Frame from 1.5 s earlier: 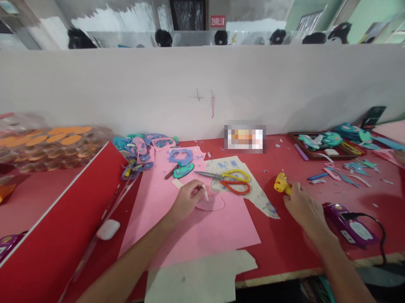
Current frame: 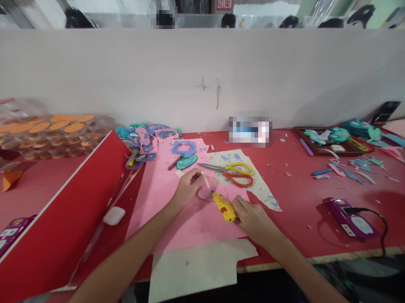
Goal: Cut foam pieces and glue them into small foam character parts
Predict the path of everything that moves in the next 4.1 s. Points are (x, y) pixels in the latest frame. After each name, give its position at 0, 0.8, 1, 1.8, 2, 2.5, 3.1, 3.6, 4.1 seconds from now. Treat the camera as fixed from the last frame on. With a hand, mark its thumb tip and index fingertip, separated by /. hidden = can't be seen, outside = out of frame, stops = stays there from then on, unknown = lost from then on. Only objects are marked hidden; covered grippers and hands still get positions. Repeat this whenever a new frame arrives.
left hand: (203, 177)/(203, 179) (206, 179)/(207, 182) (209, 182)/(209, 187) (209, 179)/(210, 183) stops

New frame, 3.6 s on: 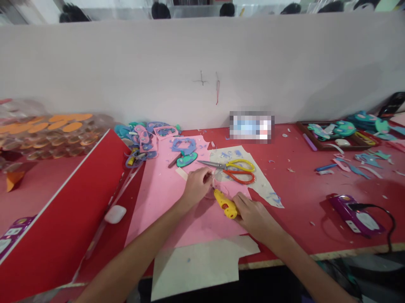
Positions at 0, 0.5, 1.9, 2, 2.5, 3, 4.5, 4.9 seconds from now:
yellow hot glue gun: (226, 205) (227, 205) (230, 208) (230, 208) (241, 211) (301, 192) (306, 195) (306, 195)
right hand: (232, 209)/(233, 206) (232, 210)/(235, 208) (239, 212)/(234, 208) (240, 213)/(234, 208) (257, 217)/(243, 204) (304, 197)/(308, 193) (219, 176)/(214, 178) (218, 176)/(214, 180)

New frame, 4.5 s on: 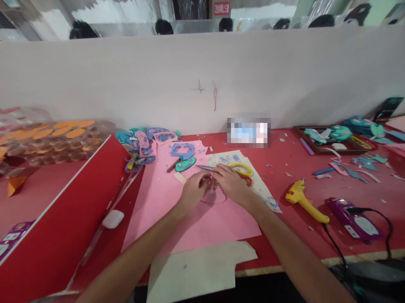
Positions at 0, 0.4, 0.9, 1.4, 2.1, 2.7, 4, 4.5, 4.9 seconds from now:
left hand: (205, 183)/(213, 180) (210, 179)/(213, 176) (210, 185)/(213, 173) (207, 187)/(209, 185) (207, 187)/(209, 185) (208, 187)/(211, 190) (207, 187)/(211, 185) stops

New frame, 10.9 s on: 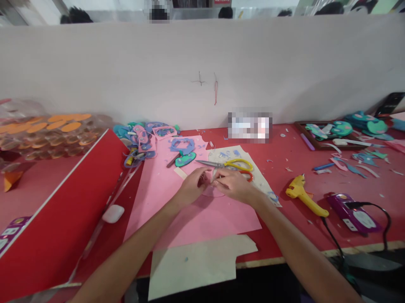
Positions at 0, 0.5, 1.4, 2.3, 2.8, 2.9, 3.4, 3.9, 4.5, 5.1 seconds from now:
small pink foam cutout: (213, 190) (213, 190) (213, 189) (213, 189) (213, 189) (213, 189) (210, 188) (210, 188) (211, 186) (211, 173)
small white foam strip: (213, 179) (214, 177) (212, 182) (212, 181) (212, 181) (212, 181) (211, 181) (211, 181) (212, 180) (213, 167)
left hand: (205, 185)/(211, 171) (205, 184)/(211, 172) (205, 179)/(208, 170) (200, 175)/(205, 173) (199, 176)/(204, 176) (200, 174)/(203, 173) (195, 173)/(200, 172) (194, 173)/(199, 172) (196, 172)/(201, 170) (205, 173)/(205, 172)
right hand: (216, 182)/(217, 191) (216, 183)/(220, 192) (215, 177)/(215, 183) (228, 166)/(220, 166) (227, 167)/(231, 184) (229, 169)/(237, 184) (213, 200)/(217, 188) (215, 197)/(214, 185) (221, 185)/(215, 178) (219, 171)/(221, 167)

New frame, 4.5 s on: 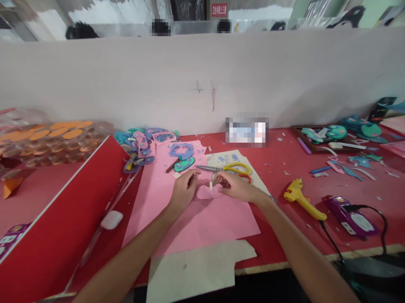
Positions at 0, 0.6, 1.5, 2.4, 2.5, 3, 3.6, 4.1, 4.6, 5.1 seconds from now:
small pink foam cutout: (209, 191) (210, 178) stops
small white foam strip: (211, 184) (211, 172) (214, 173) (215, 173) (215, 173) (212, 173) (210, 173) stops
left hand: (195, 176)/(200, 175) (203, 178)/(204, 177) (203, 180)/(204, 182) (203, 182)/(205, 179) (203, 182)/(205, 179) (202, 179)/(202, 180) (204, 178)/(203, 181) (203, 179)/(201, 182) stops
right hand: (220, 189)/(214, 182) (218, 176)/(220, 172) (216, 178)/(216, 179) (216, 178)/(216, 180) (215, 178)/(217, 180) (216, 173)/(216, 178) (212, 178)/(220, 182) stops

